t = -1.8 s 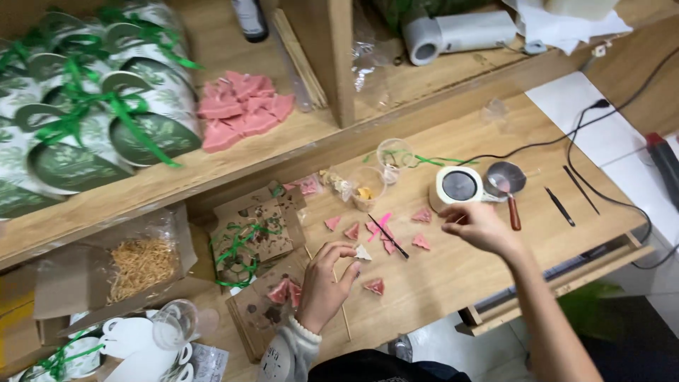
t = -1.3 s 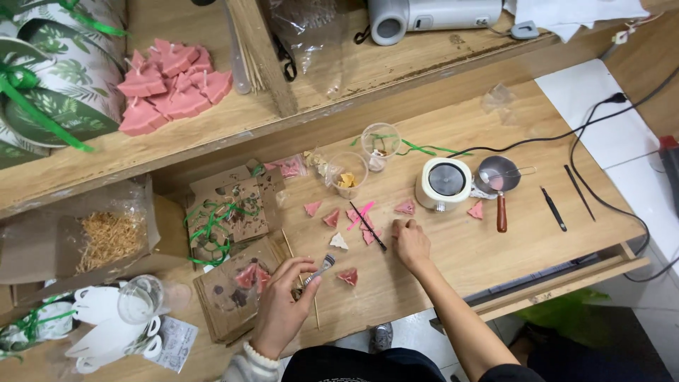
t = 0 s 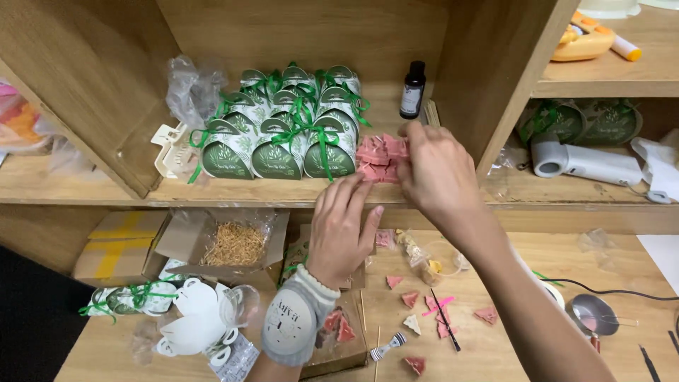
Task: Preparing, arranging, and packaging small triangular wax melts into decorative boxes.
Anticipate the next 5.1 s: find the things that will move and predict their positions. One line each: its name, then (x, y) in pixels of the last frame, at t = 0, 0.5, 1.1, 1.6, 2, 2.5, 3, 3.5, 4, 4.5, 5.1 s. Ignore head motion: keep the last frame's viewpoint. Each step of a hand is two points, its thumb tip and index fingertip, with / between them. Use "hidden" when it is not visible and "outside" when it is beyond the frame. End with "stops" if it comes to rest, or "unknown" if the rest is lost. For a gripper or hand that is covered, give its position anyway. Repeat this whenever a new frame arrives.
pink tree-shaped wax melt: (556, 328) (556, 328) (556, 328) (556, 328) (553, 335) (550, 343) (515, 362) (515, 296) (408, 135) (380, 132) hidden
left hand: (378, 208)/(366, 181) (361, 209)/(356, 183) (395, 247)/(396, 230) (498, 315)/(499, 299) (503, 318)/(501, 303) (472, 335)/(468, 325) (457, 323)/(455, 305) (451, 308)/(439, 284) (359, 287)/(347, 265) (341, 287)/(336, 268) (420, 311)/(414, 297)
right hand: (405, 157)/(407, 133) (367, 117)/(374, 109) (438, 251)/(440, 235) (535, 350)/(547, 342) (547, 332)/(556, 320) (553, 341)/(557, 333) (539, 355)/(518, 349) (536, 301)/(522, 275) (414, 144)/(418, 124) (389, 134)/(388, 125) (478, 327)/(476, 317)

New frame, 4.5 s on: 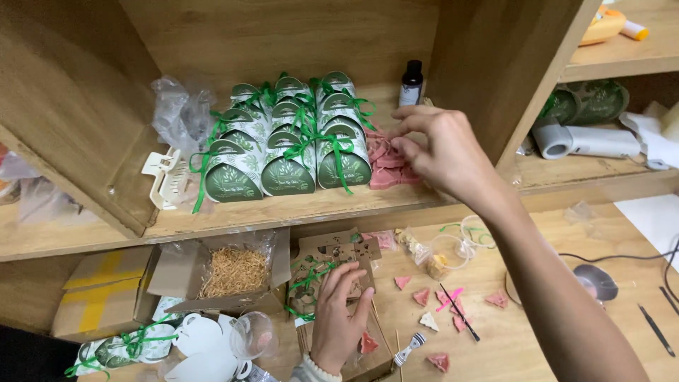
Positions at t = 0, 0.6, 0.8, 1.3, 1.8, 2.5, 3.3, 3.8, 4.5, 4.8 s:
reddish-pink tree-shaped wax melt: (496, 300) (496, 300) (486, 284) (501, 271) (542, 236) (460, 175) (506, 347) (508, 355) (511, 367) (511, 367)
thin black brush: (459, 312) (459, 312) (459, 312) (459, 312) (459, 312) (459, 312) (459, 312) (468, 306) (499, 314) (499, 314)
left hand: (370, 291)/(361, 274) (442, 302)/(433, 289) (442, 305)/(433, 296) (445, 309)/(436, 298) (521, 239)/(506, 190) (468, 178)/(461, 132) (493, 343)/(486, 337) (449, 355)/(451, 351) (432, 335)/(436, 328) (428, 306)/(429, 299)
right hand: (403, 142)/(400, 133) (488, 307)/(484, 297) (488, 299)/(482, 282) (480, 294)/(476, 286) (566, 226)/(569, 210) (509, 228)/(514, 126) (514, 357)/(510, 335) (488, 335)/(494, 332) (476, 339)/(476, 323) (465, 337)/(463, 329)

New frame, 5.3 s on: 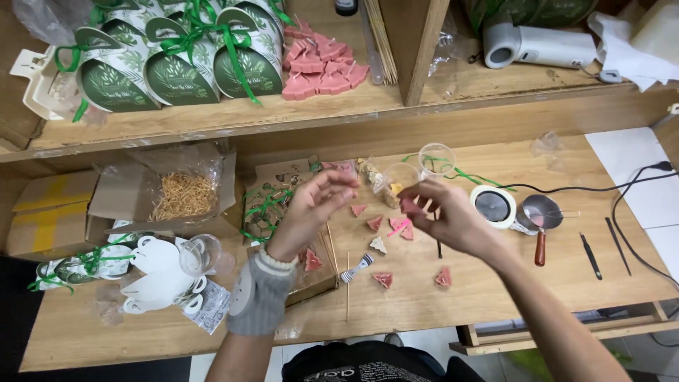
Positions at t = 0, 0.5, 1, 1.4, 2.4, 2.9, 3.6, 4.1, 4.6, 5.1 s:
pink tree-shaped wax melt: (408, 205) (341, 47) (327, 46) hidden hidden hidden hidden hidden hidden hidden
pink tree-shaped wax melt: (407, 233) (407, 233) (407, 233) (407, 233) (407, 233) (401, 212) (400, 217) (430, 117) (310, 34) (316, 95)
left hand: (347, 191)/(353, 182) (263, 69)/(258, 77) (266, 126)/(262, 102) (268, 131)/(265, 110) (339, 179)/(329, 178) (375, 222)/(370, 215) (375, 216)/(371, 210) (387, 141)/(381, 109) (261, 106)/(251, 80) (256, 117)/(253, 92)
right hand: (411, 216)/(403, 198) (336, 65)/(323, 14) (314, 57)/(315, 23) (280, 21)/outside (398, 201)/(412, 207) (395, 221)/(413, 205) (398, 220)/(412, 206) (424, 146)/(442, 94) (297, 52)/(298, 6) (290, 105)/(313, 80)

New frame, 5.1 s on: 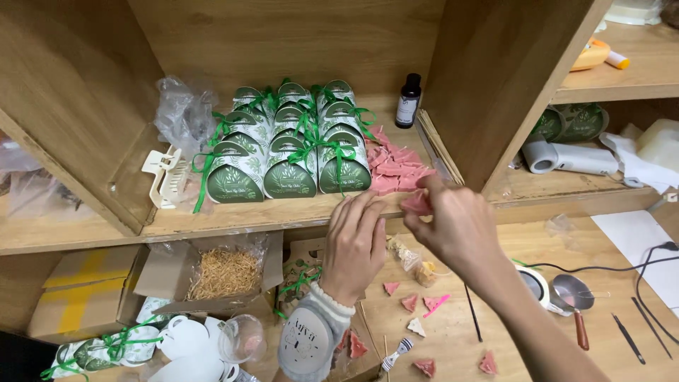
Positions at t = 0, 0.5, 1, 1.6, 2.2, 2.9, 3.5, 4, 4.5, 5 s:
pink tree-shaped wax melt: (417, 203) (395, 191) stops
pink tree-shaped wax melt: (430, 302) (430, 302) (430, 302) (428, 288) (469, 296) (431, 195) (416, 192) stops
left hand: (382, 223)/(383, 204) (387, 226)/(388, 203) (426, 301)/(419, 302) (429, 324)/(426, 315) (450, 271)/(440, 260) (412, 216)/(409, 196) (419, 209)/(411, 194) (405, 311)/(398, 301) (398, 349)/(389, 337) (406, 347)/(402, 338)
right hand: (406, 213)/(423, 194) (421, 205)/(436, 194) (441, 303)/(444, 293) (430, 295)/(432, 283) (476, 302)/(472, 289) (438, 206)/(437, 184) (446, 210)/(450, 179) (411, 294)/(413, 278) (400, 290)/(397, 281) (389, 292)/(384, 283)

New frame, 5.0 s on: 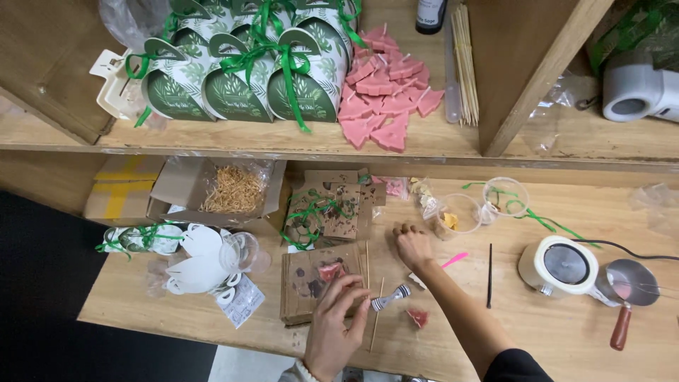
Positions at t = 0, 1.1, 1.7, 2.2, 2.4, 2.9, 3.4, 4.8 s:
reddish-pink tree-shaped wax melt: (496, 322) (496, 322) (496, 322) (496, 322) (497, 320) (500, 315) (417, 295) (327, 294)
pink tree-shaped wax melt: hidden (422, 140) (359, 86) hidden hidden hidden hidden hidden
dark red tree-shaped wax melt: (424, 243) (424, 243) (424, 243) (424, 243) (424, 243) (424, 243) (424, 243) (368, 254)
dark red tree-shaped wax melt: (417, 317) (417, 317) (417, 317) (417, 317) (417, 317) (433, 303) (358, 305) (305, 291)
left hand: (368, 304)/(367, 294) (350, 153)/(348, 122) (326, 150)/(316, 125) (380, 264)/(378, 259) (396, 290)/(396, 276) (447, 315)/(427, 292) (369, 312)/(357, 294) (304, 316)/(296, 295)
right hand: (400, 239)/(397, 229) (416, 159)/(428, 120) (352, 115)/(360, 83) (538, 278)/(537, 268) (491, 306)/(496, 296) (490, 320)/(516, 307) (414, 316)/(419, 285) (376, 265)/(363, 238)

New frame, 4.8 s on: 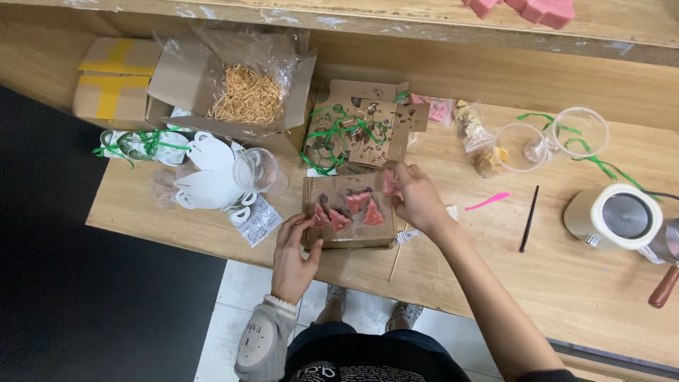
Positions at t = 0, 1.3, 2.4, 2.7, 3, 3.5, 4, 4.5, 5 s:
bright pink plastic spatula: (487, 202) (452, 199) (417, 224) stops
wooden skewer: (388, 196) (388, 196) (402, 198) (463, 207) (459, 252) (458, 256) (459, 260) (463, 250) (481, 247)
wooden skewer: (398, 253) (398, 253) (398, 253) (405, 241) (395, 238) (398, 239) (400, 244) (392, 240) (392, 245)
left hand: (317, 241)/(309, 219) (324, 232)/(322, 228) (408, 279)/(393, 274) (406, 268)/(398, 269) (399, 262)/(391, 264) (393, 255)/(387, 257) (401, 263)/(390, 263) (403, 263)/(398, 264) (405, 266)/(399, 266)
right hand: (398, 197)/(388, 165) (455, 210)/(457, 209) (406, 200)/(410, 200) (456, 210)/(457, 212) (453, 248)/(450, 250) (456, 246)/(447, 250) (456, 248)/(450, 248) (461, 238)/(455, 238) (477, 239)/(471, 238)

